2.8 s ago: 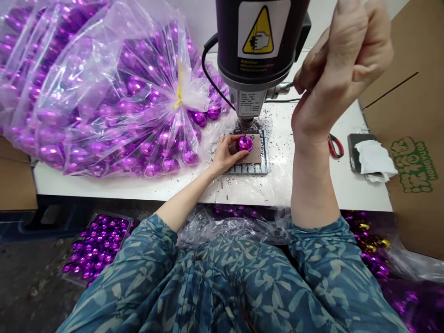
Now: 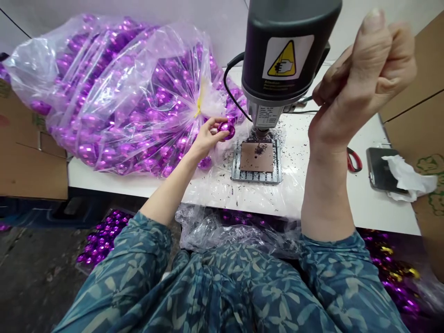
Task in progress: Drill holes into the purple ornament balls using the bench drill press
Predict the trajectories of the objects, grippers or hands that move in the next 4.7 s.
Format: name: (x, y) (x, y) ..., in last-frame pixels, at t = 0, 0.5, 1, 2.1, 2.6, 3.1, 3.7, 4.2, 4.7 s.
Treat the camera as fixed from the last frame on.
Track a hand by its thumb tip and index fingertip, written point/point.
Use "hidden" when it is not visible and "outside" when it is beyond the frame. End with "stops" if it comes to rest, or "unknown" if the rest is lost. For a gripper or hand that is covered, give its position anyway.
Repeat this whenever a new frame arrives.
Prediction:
purple ornament ball: (227, 130) (241, 145) (250, 145) (258, 152) (258, 153) (257, 153) (251, 224) hidden hidden
drill press lever with red knob: (313, 97) (314, 100) (313, 101) (311, 109) (307, 113) (306, 117) (313, 97) stops
left hand: (228, 131)/(227, 121) (237, 141)/(238, 138) (248, 145)/(245, 138) (258, 162)/(254, 146) (259, 162)/(255, 147) (259, 162)/(254, 146) (252, 236)/(260, 223) (231, 163)/(238, 163) (232, 127)/(236, 116)
right hand: (390, 11)/(349, 71) (382, 22)/(348, 71) (379, 27)/(345, 69) (360, 89)/(331, 122) (331, 115)/(324, 137) (323, 124)/(315, 144) (371, 9)/(354, 58) outside/(356, 60) (381, 12)/(352, 69)

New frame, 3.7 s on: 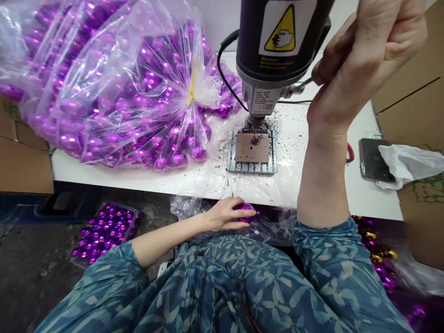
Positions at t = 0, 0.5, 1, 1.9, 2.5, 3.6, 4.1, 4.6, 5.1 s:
purple ornament ball: (224, 110) (224, 110) (225, 105) (249, 139) (253, 143) (254, 143) (248, 158) hidden hidden
drill press lever with red knob: (312, 79) (312, 75) (314, 74) (314, 81) (313, 86) (306, 98) (315, 71) (315, 70) (316, 66)
left hand: (247, 225)/(255, 212) (226, 154)/(233, 154) (227, 116)/(231, 104) (251, 145)/(247, 133) (255, 154)/(251, 136) (256, 153)/(251, 137) (253, 167)/(251, 153) (231, 160)/(236, 159) (222, 114)/(225, 106)
right hand: outside/(358, 31) outside/(360, 34) outside/(355, 44) outside/(347, 49) (378, 17)/(338, 80) (334, 93)/(317, 127) outside/(368, 2) outside/(366, 8) outside/(370, 8)

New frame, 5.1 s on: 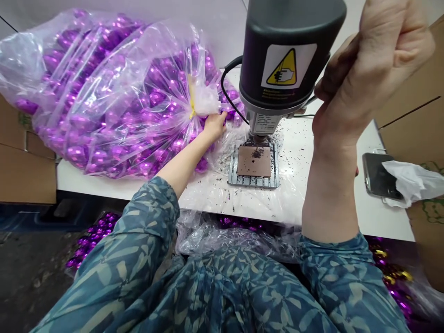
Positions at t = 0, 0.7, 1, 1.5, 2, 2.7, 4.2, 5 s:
purple ornament ball: (221, 118) (240, 151) (248, 152) (253, 156) (255, 157) (255, 157) hidden hidden
drill press lever with red knob: (316, 96) (315, 99) (314, 98) (314, 98) (314, 101) (308, 120) (313, 101) (314, 101)
left hand: (224, 128)/(227, 120) (242, 152)/(235, 143) (250, 156)/(242, 146) (255, 164)/(249, 148) (259, 164)/(252, 151) (259, 164)/(252, 152) unknown
right hand: outside/(365, 49) outside/(372, 43) outside/(362, 30) outside/(363, 22) outside/(365, 49) (343, 115)/(327, 143) (378, 2)/(363, 53) (371, 2)/(364, 60)

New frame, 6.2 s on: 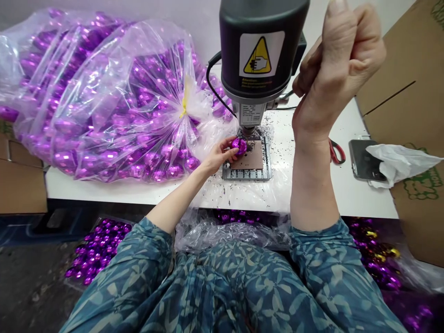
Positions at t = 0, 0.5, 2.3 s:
drill press lever with red knob: (293, 91) (294, 92) (288, 108)
left hand: (241, 149)/(238, 137) (250, 157)/(246, 142) (252, 157)/(242, 146)
right hand: outside/(330, 54) outside/(328, 56) (311, 110)/(304, 133)

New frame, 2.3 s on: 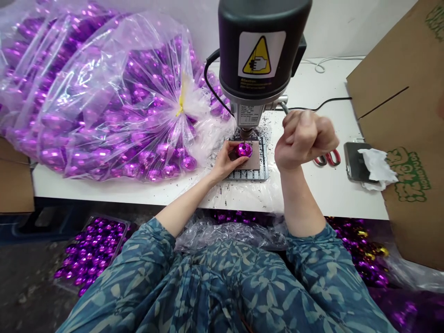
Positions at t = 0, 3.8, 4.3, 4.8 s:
drill press lever with red knob: (287, 111) (280, 90) stops
left hand: (249, 158)/(240, 146) (311, 233)/(316, 224) (296, 233)/(291, 220) (294, 241)/(295, 237)
right hand: (310, 114)/(302, 136) (325, 246)/(312, 240) unknown

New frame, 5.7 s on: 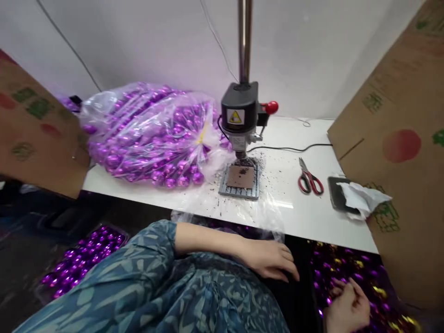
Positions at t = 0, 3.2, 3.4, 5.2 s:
large clear bag of purple balls with yellow tie: (154, 135) (146, 125) (144, 123) (162, 142)
left hand: (288, 285)/(296, 285) (195, 159)/(200, 153) unknown
right hand: (352, 277)/(349, 272) (183, 177)/(192, 168) (190, 178)/(196, 165) (235, 192)/(236, 187)

